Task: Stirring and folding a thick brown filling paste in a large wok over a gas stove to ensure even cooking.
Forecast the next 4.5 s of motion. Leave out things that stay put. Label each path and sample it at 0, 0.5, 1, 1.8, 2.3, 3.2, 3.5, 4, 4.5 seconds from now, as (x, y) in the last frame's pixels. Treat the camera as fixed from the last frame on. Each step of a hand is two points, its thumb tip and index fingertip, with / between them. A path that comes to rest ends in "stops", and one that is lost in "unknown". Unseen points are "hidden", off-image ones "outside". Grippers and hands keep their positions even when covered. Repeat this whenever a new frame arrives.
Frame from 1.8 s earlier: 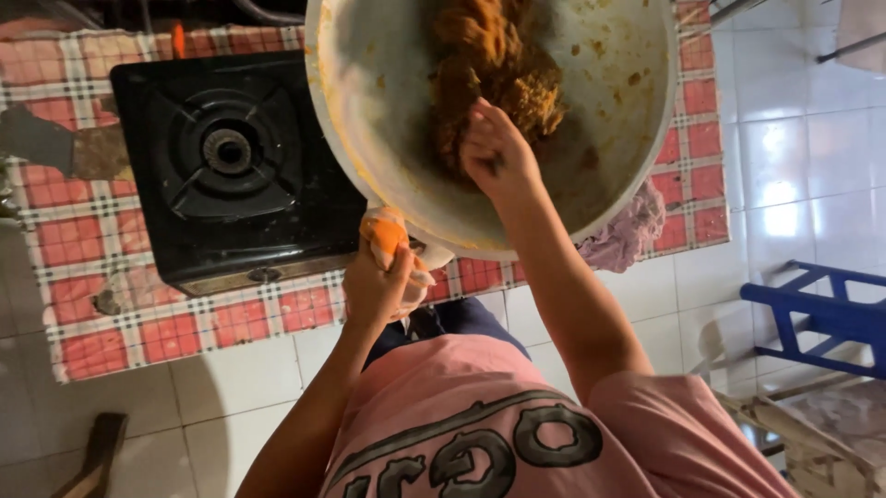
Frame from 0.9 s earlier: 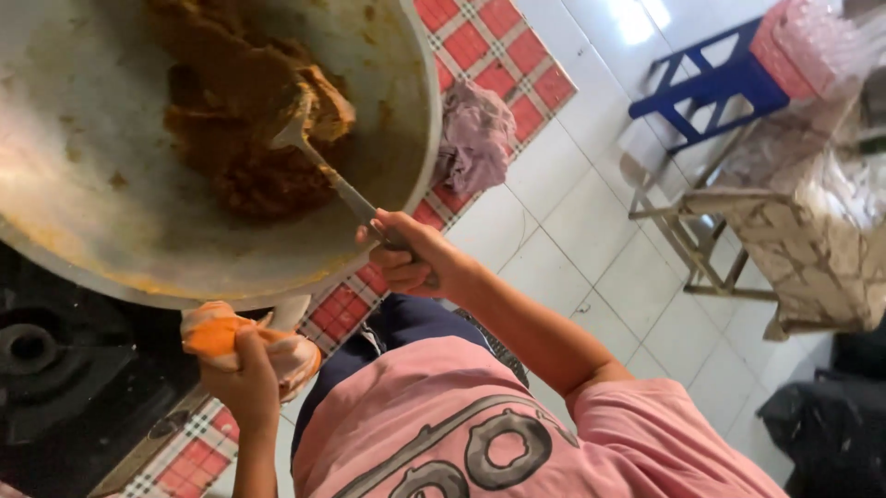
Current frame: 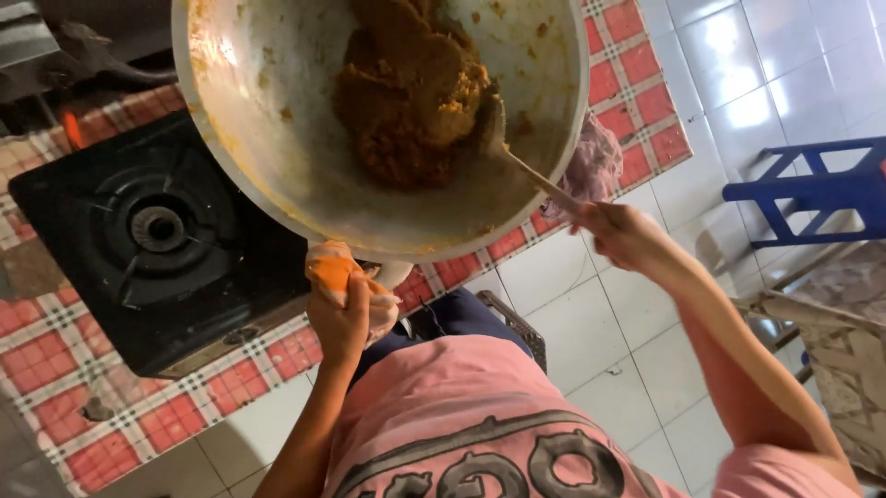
long metal ladle: (523, 169) (490, 123) (439, 101) (440, 164) (413, 155) (504, 96) (506, 83) (417, 91) (481, 153)
right hand: (586, 210)/(577, 237) (539, 143)/(540, 173) (469, 123)/(481, 143) (531, 197)/(534, 190) (484, 181)/(506, 182) (568, 145)/(571, 137) (587, 119)/(587, 90) (473, 131)/(487, 147) (552, 198)/(562, 208)

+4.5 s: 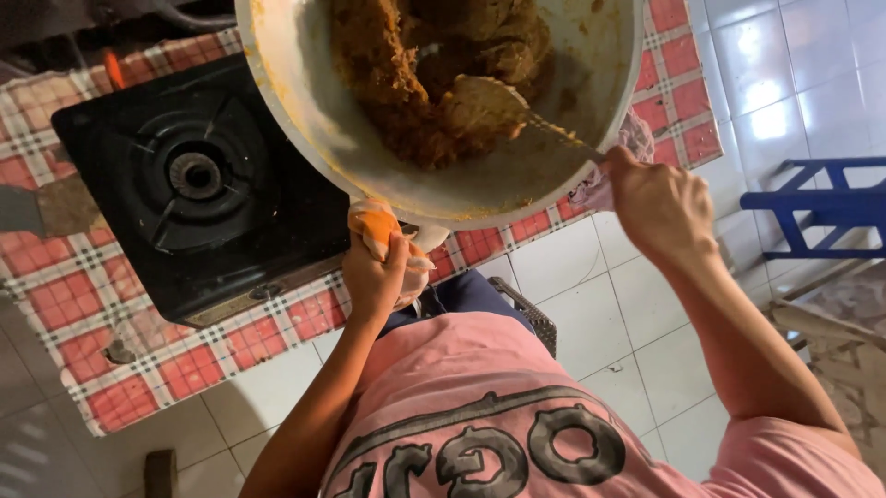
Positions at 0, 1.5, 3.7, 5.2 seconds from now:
long metal ladle: (537, 122) (492, 36) hidden (585, 54)
right hand: (605, 171)/(612, 183) (515, 91)/(517, 88) outside/(552, 11) (625, 113)/(625, 109)

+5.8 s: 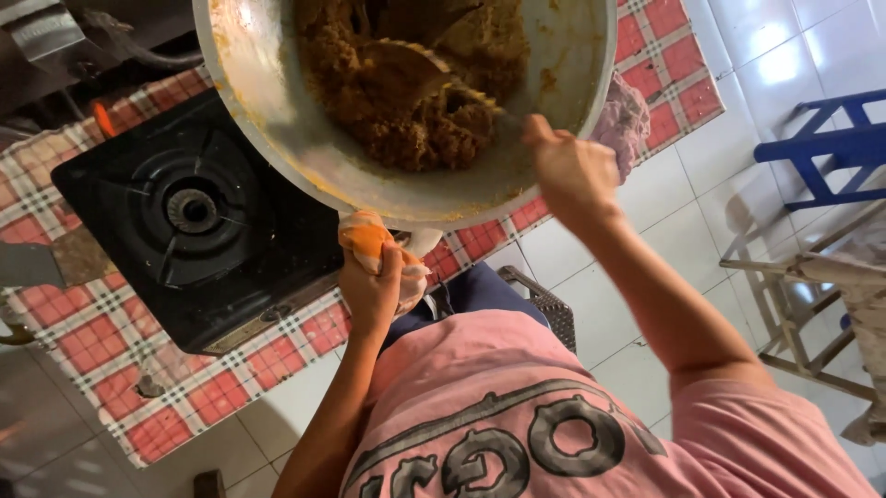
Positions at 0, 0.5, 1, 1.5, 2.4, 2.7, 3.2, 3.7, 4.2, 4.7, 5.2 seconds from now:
long metal ladle: (464, 90) (523, 15) (526, 77) (533, 43) (611, 21) (519, 20) (526, 38) (567, 63) (490, 48) outside outside
right hand: (530, 143)/(536, 144) (563, 64)/(563, 39) (605, 104)/(603, 87) (589, 112)/(571, 73) (690, 26)/(705, 49) (564, 32)/(563, 33) (620, 86)/(604, 57) (604, 57)/(649, 66) (601, 96)/(571, 66) outside/(634, 19) outside

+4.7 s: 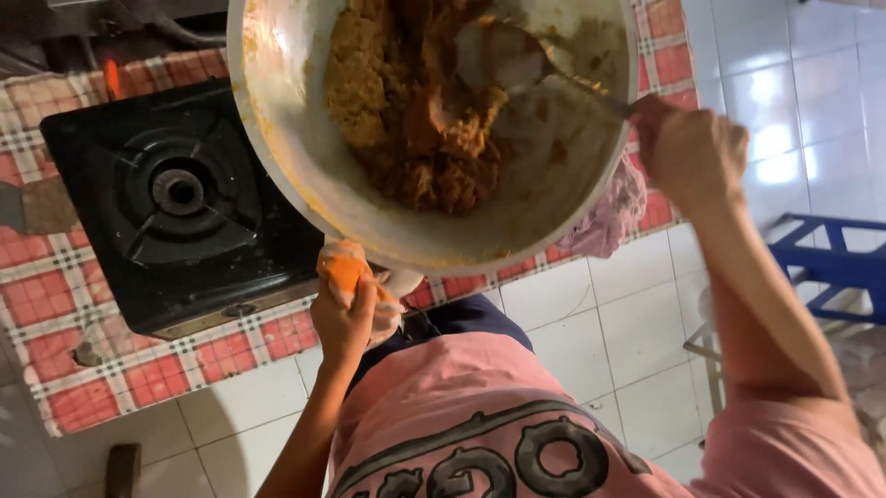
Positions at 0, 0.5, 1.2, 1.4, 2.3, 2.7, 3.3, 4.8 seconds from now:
long metal ladle: (561, 75) outside (577, 85) (550, 102) (558, 41) (472, 46) (512, 119) (421, 33)
right hand: (642, 105)/(640, 123) outside (665, 177)/(656, 161) (623, 201)/(616, 183) (631, 38)/(626, 57) (541, 38)/(556, 47) (589, 182)/(581, 178) (500, 11)/(527, 9)

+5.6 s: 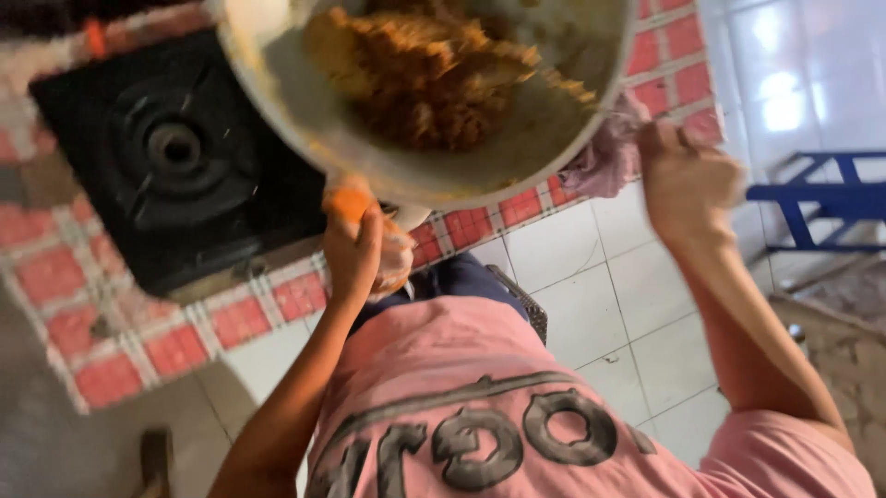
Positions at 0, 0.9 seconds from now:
long metal ladle: (551, 77) (475, 47)
right hand: (645, 140)/(643, 113) (521, 76)/(516, 66)

